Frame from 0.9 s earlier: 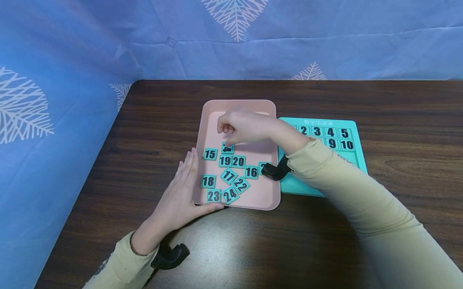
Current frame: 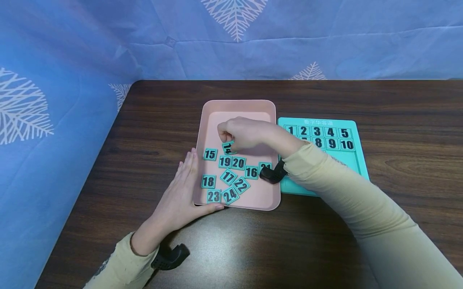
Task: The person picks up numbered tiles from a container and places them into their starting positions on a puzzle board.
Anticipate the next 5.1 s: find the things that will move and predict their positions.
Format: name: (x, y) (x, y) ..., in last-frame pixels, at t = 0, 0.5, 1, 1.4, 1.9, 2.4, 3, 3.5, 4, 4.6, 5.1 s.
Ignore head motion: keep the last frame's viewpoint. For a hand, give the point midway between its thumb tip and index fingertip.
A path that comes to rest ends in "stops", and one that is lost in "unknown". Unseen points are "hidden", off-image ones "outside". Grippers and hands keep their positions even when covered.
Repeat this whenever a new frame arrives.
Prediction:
teal number 14 tile: (229, 148) (236, 148) (269, 148) (302, 147) (334, 151) (342, 155) (339, 157) stops
right hand: (235, 145) (241, 146) (271, 148) (306, 144) (336, 147) (344, 150) (342, 154) (338, 152) (339, 150) (317, 136) (292, 132)

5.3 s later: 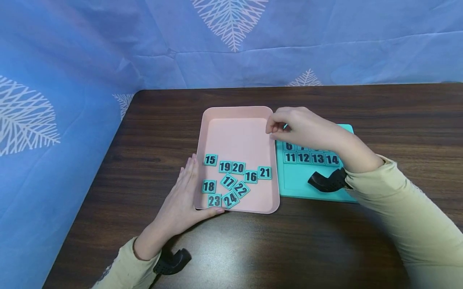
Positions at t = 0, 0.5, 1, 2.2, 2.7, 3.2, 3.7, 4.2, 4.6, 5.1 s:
teal number 15 tile: (211, 160) (211, 160) (211, 160) (210, 159) (215, 150) (236, 150) (269, 150) (298, 150) (321, 152) (341, 155)
right hand: (278, 135) (247, 134) (218, 143) (216, 160) (221, 153) (242, 150) (274, 151) (304, 151) (326, 153) (346, 156)

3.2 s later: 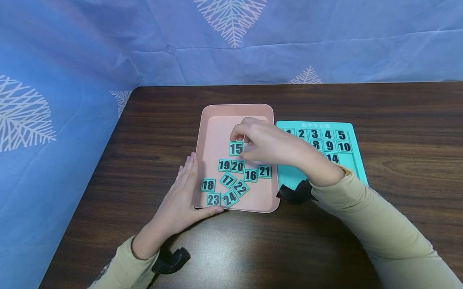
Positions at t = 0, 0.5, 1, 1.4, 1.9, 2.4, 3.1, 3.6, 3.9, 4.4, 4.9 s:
teal number 15 tile: (237, 149) (269, 149) (298, 149) (322, 151) (342, 154) (350, 159) stops
right hand: (242, 149) (274, 150) (304, 150) (327, 152) (347, 155) (357, 158) (354, 158) (353, 158) (352, 158) (352, 159) (343, 151)

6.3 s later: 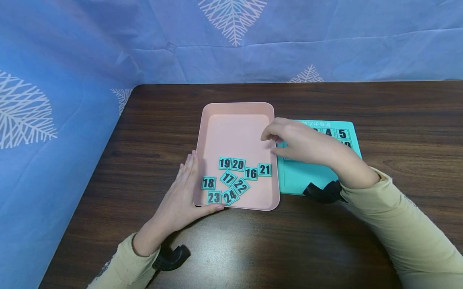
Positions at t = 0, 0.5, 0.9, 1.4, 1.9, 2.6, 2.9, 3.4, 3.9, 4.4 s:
teal number 16 tile: (251, 173) (251, 173) (251, 173) (251, 172) (251, 173) (256, 168) (273, 161) (290, 162) stops
right hand: (274, 147) (254, 165) (251, 176) (251, 176) (251, 176) (259, 172) (277, 163) (293, 165) (295, 168) (294, 169)

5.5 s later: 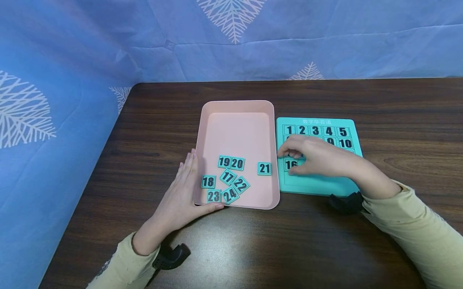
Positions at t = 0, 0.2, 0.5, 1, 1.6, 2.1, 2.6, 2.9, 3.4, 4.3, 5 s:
teal number 17 tile: (228, 176) (228, 176) (228, 176) (228, 176) (228, 176) (226, 179) (226, 180) (226, 179) (230, 177) (272, 159) (298, 158)
right hand: (289, 166) (287, 162) (277, 158) (248, 163) (234, 173) (231, 178) (234, 179) (235, 178) (237, 173) (277, 154) (301, 151)

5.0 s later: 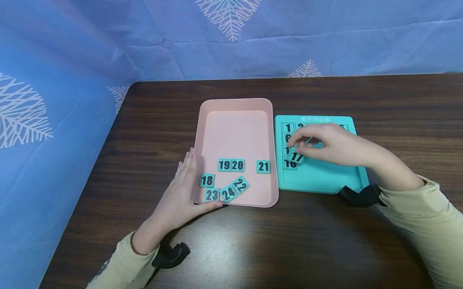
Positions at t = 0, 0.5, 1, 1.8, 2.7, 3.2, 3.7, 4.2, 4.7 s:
teal number 17 tile: (296, 156) (307, 161) (307, 164) (305, 164) (304, 163) (304, 163) (304, 163) hidden hidden
right hand: (299, 149) (309, 157) (309, 159) (306, 157) (305, 155) (298, 149) (271, 141) (227, 145) (208, 163)

